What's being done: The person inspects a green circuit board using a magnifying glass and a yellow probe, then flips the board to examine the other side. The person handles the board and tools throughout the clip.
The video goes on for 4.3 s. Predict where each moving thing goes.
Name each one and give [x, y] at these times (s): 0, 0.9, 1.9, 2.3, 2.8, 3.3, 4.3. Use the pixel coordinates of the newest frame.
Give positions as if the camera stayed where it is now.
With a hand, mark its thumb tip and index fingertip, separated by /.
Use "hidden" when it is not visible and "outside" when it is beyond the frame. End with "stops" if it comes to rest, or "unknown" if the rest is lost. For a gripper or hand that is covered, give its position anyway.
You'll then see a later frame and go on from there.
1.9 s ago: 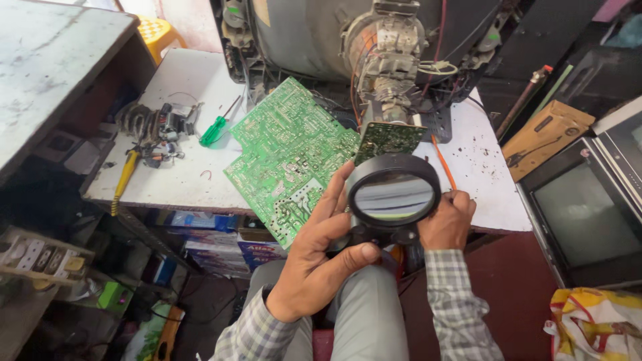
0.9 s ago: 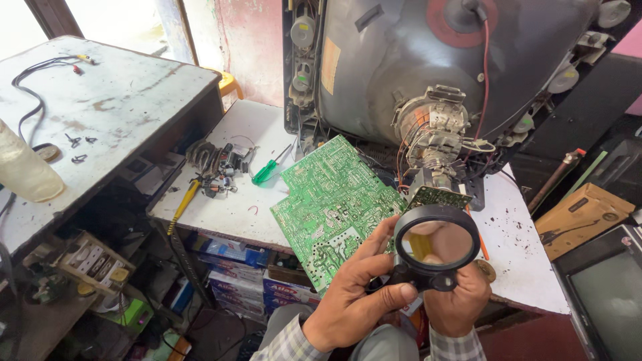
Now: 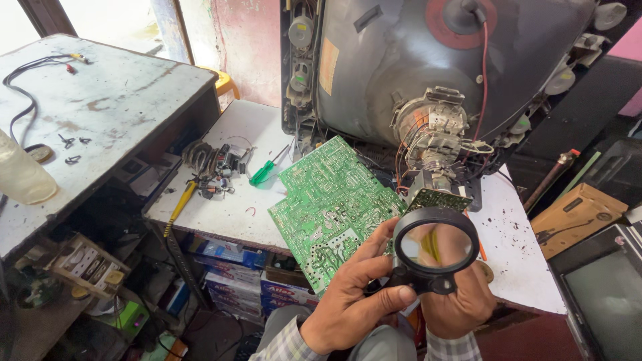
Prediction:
small yellow screwdriver: [430, 244] [418, 247] [408, 251] [403, 260] [405, 260] [411, 252] [425, 250]
right hand: [421, 255]/[446, 239] [421, 259]/[436, 249] [423, 272]/[429, 264] [422, 273]/[426, 267] [422, 274]/[426, 264] [424, 274]/[429, 263] [444, 262]/[438, 254]

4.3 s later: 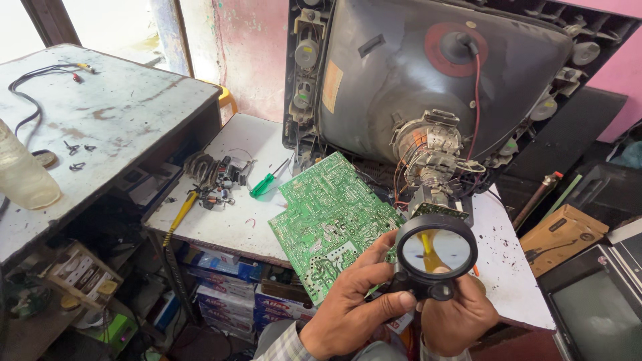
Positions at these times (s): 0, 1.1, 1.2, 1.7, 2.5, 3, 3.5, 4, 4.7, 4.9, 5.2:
black magnifying glass: [434, 259] [436, 260] [435, 259] [435, 258] [436, 260] [436, 260] [436, 260] [435, 261] [261, 272] [194, 291] [135, 319]
small yellow screwdriver: [429, 251] [431, 251] [424, 251] [417, 253] [415, 254] [409, 256] [414, 255] [406, 258] hidden hidden hidden
left hand: [411, 304]/[419, 280] [412, 305]/[418, 282] [412, 304]/[418, 279] [409, 303]/[416, 285] [410, 302]/[410, 292] [411, 303]/[414, 286] [411, 303]/[411, 291] [411, 304]/[418, 281] [257, 303]/[270, 298] [194, 319]/[209, 312] [138, 348]/[160, 338]
right hand: [440, 270]/[435, 262] [438, 276]/[444, 262] [435, 278]/[439, 264] [424, 277]/[433, 266] [414, 281]/[425, 271] [411, 276]/[423, 263] [415, 282]/[425, 272] [414, 283]/[424, 270] unknown

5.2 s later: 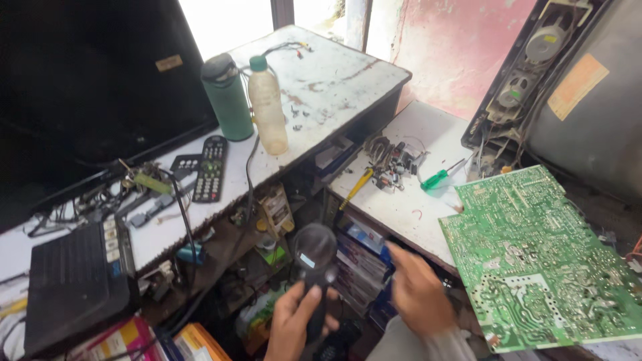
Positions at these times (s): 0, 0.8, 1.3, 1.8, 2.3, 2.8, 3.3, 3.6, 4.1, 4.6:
black magnifying glass: [314, 266] [311, 272] outside outside outside outside outside outside stops
yellow soldering iron: [362, 182] [443, 268] outside outside outside outside outside outside outside outside
left hand: [314, 291]/[327, 290] [311, 308]/[317, 294] outside/[637, 342] outside outside outside outside outside outside outside
right hand: [406, 273]/[399, 241] [456, 279]/[465, 270] outside outside outside outside outside outside outside outside

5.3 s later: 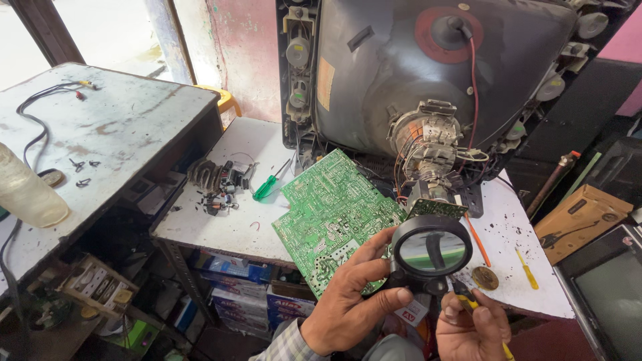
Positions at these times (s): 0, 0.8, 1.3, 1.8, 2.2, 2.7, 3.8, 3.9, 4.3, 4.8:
yellow soldering iron: [468, 302] [468, 301] [470, 302] [471, 304] [468, 302] [458, 303] [452, 307] stops
right hand: [484, 311]/[479, 301] [484, 312]/[478, 299] [484, 312]/[479, 300] [486, 315]/[480, 301] [483, 314]/[479, 302] [474, 318]/[470, 306] [471, 321]/[455, 305] [470, 321]/[459, 303] [473, 321]/[450, 307] [473, 321]/[457, 304]

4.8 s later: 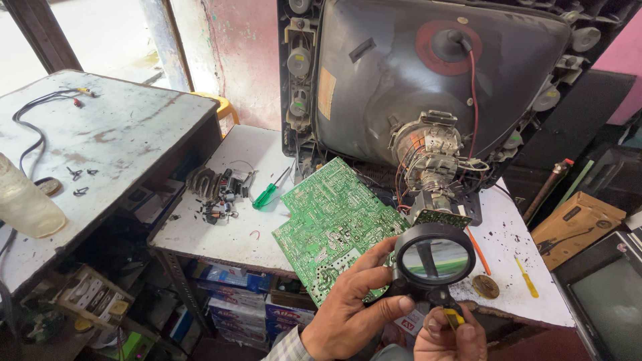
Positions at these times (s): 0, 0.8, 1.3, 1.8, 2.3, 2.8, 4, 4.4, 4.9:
black magnifying glass: [433, 265] [433, 265] [435, 263] [454, 278] [453, 282] [449, 281] [463, 269] [468, 274] [467, 276]
yellow soldering iron: [453, 316] [467, 328] [500, 344] [490, 346] [484, 343] [478, 341] [494, 338] [495, 336] [491, 327]
left hand: [409, 307]/[413, 283] [409, 307]/[415, 283] [416, 308]/[418, 285] [428, 319]/[426, 295] [430, 322]/[433, 300] [427, 320]/[429, 301] [435, 314]/[426, 299] [442, 322]/[434, 303] [439, 321]/[427, 308]
right hand: [472, 328]/[455, 311] [483, 336]/[459, 329] [523, 358]/[507, 346] [508, 360]/[502, 350] [501, 360]/[498, 347] [488, 357]/[487, 347] [507, 357]/[505, 346] [505, 352]/[508, 339] [496, 346]/[505, 334]

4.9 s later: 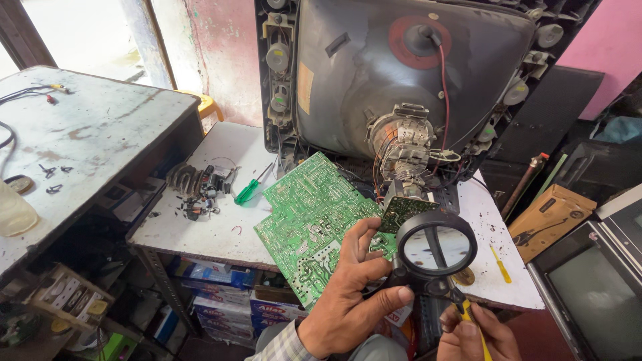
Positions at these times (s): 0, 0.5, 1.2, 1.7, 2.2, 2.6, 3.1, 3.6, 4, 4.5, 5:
black magnifying glass: [434, 254] [434, 254] [434, 255] [432, 255] [425, 253] [409, 250] stops
yellow soldering iron: [464, 308] [464, 310] [464, 307] [465, 309] [465, 310] [446, 308] [444, 303] [443, 304] [442, 307] [446, 309] [443, 303]
left hand: [408, 297]/[398, 287] [407, 297]/[397, 289] [407, 297]/[395, 289] [406, 299]/[396, 286] [398, 296]/[395, 277] [387, 291]/[393, 269] [386, 293]/[396, 268] [385, 293]/[393, 272] [384, 294]/[392, 275] [386, 293]/[395, 271] [387, 293]/[395, 270]
right hand: [469, 325]/[476, 313] [470, 325]/[475, 313] [478, 323]/[474, 311] [477, 322]/[474, 311] [483, 318]/[463, 310] [466, 321]/[453, 309] [460, 312]/[448, 302] [459, 312]/[446, 304] [454, 315]/[451, 302] [459, 320]/[455, 306] [456, 312]/[449, 302]

